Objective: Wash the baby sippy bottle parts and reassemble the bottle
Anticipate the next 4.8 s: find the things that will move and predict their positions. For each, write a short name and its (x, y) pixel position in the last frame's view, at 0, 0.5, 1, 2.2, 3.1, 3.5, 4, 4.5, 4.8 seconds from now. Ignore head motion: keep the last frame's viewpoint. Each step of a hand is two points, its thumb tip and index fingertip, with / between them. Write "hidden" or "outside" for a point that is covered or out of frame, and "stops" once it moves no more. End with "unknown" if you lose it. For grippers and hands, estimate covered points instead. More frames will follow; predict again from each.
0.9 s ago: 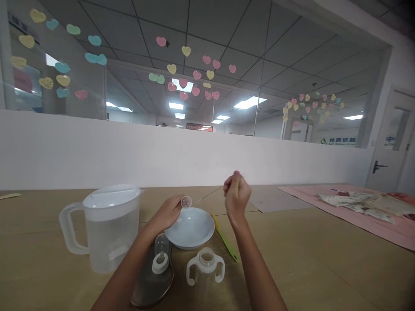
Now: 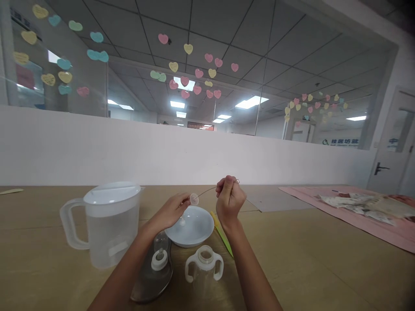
sippy straw with disc and weighted ball: (193, 201) (192, 200) (192, 198) (201, 196) (194, 203) (193, 204) (192, 200) (194, 230) (184, 229)
thin wire straw brush: hidden hidden hidden (207, 195) (199, 214) (185, 231) stops
left hand: (191, 200)/(194, 206) (193, 199)/(195, 206) (192, 196)/(196, 201) (199, 200)/(204, 206) (192, 203)/(197, 207) (191, 205)/(195, 207) (192, 204)/(191, 204) (166, 235)/(168, 234) (161, 240)/(162, 236)
right hand: (229, 179)/(218, 188) (234, 177)/(222, 186) (227, 177)/(218, 190) (215, 176)/(206, 185) (213, 195)/(212, 199) (208, 205)/(208, 201) (192, 204)/(189, 201) (199, 233)/(197, 231) (189, 227)/(187, 228)

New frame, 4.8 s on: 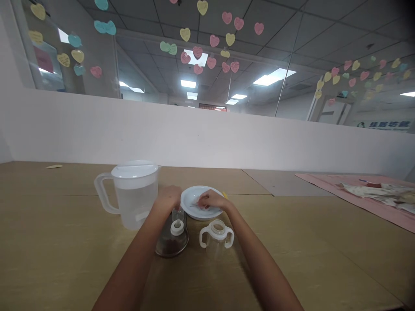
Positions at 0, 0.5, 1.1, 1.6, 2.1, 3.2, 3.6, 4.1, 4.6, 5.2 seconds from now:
sippy straw with disc and weighted ball: (196, 204) (216, 195) (217, 227) (217, 227) (217, 227) (219, 227) (219, 225) (211, 244) stops
white screw ring with nipple: (178, 227) (177, 228) (183, 206) (208, 184) (213, 175) (225, 186) (234, 209) (220, 217) (220, 220) (222, 223)
left hand: (177, 212)/(178, 208) (180, 222)/(180, 218) (178, 203)/(184, 203) (205, 176)/(203, 181) (204, 165)/(203, 172) (217, 226)/(221, 229) (215, 228)/(218, 221) (207, 223)/(209, 215) (208, 224)/(217, 210) (212, 231)/(220, 217)
right hand: (201, 203)/(200, 203) (217, 197)/(212, 197) (216, 208)/(212, 208) (199, 193)/(196, 178) (202, 182)/(199, 163) (219, 177)/(228, 188) (226, 205)/(228, 206) (219, 214)/(216, 213) (224, 215)/(221, 216) (227, 218)/(222, 220)

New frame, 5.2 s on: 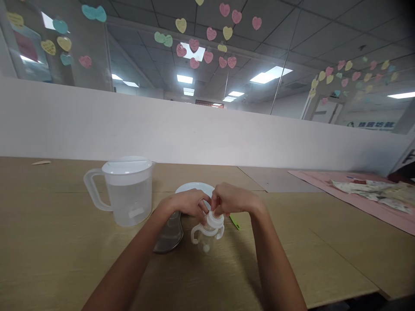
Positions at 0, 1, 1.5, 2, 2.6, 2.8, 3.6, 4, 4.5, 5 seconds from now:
clear baby bottle with white handles: (207, 233) (203, 228) stops
white screw ring with nipple: (215, 219) (205, 217) stops
clear dome bottle cap: (173, 219) hidden hidden hidden hidden (172, 213) (204, 197) stops
left hand: (206, 227)/(214, 213) (196, 237)/(206, 221) (194, 236)/(199, 222) (197, 236)/(202, 223) (198, 237)/(201, 222) (183, 218)/(190, 202) (207, 207)/(209, 196) (206, 211)/(206, 203) (205, 212)/(206, 202) (202, 213)/(207, 197)
right hand: (221, 214)/(216, 216) (202, 203)/(204, 211) (202, 206)/(199, 201) (200, 206)/(200, 200) (203, 210)/(201, 198) (203, 212)/(201, 199) (209, 209)/(201, 178) (208, 213)/(196, 191) stops

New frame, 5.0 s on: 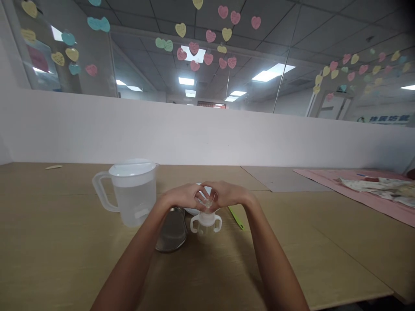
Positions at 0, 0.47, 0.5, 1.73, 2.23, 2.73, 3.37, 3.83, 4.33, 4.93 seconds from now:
white screw ring with nipple: (207, 217) (207, 217) (207, 217) (207, 217) (207, 217) (206, 219) (208, 220) (208, 211) (215, 175) (216, 170)
clear dome bottle cap: (207, 200) (208, 208) (208, 208) (207, 205) (204, 200) hidden hidden hidden hidden (204, 202)
left hand: (205, 213)/(210, 198) (195, 218)/(203, 194) (196, 221)/(205, 199) (215, 230)/(208, 214) (214, 230)/(203, 214) (214, 230)/(205, 216) (215, 231)/(205, 215) (214, 231)/(209, 214) (205, 191)/(208, 188) (194, 195)/(194, 193)
right hand: (210, 215)/(200, 192) (221, 200)/(218, 186) (218, 203)/(216, 190) (205, 214)/(206, 205) (203, 208)/(201, 200) (197, 211)/(206, 213) (202, 215)/(205, 208) (214, 202)/(209, 207) (222, 172)/(217, 172) (226, 167)/(223, 166)

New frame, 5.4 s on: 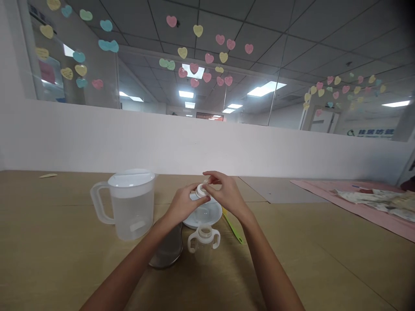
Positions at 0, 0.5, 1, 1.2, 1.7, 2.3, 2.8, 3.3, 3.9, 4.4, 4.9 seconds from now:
clear plastic pitcher with white lid: (132, 205) (132, 205) (132, 205) (132, 205) (132, 205) (141, 203) (163, 195) (158, 197) (156, 197) (167, 193) (167, 206)
white screw ring with nipple: (202, 190) (201, 189) (189, 195) (189, 211) (192, 215) (192, 215) (192, 215) (192, 215) (192, 215) (192, 215) hidden
left hand: (209, 197)/(208, 185) (207, 196)/(209, 185) (194, 201)/(190, 193) (192, 215)/(189, 208) (116, 168)/(131, 165) (106, 181)/(121, 187) (159, 169)/(159, 176) (164, 170)/(161, 174) (162, 169)/(160, 174) (149, 161)/(154, 170) (176, 171)/(175, 177)
right hand: (205, 186)/(202, 175) (203, 185)/(201, 192) (212, 205)/(218, 207) (212, 219)/(212, 210) (233, 204)/(238, 218) (237, 208)/(237, 220) (233, 216)/(235, 223) stops

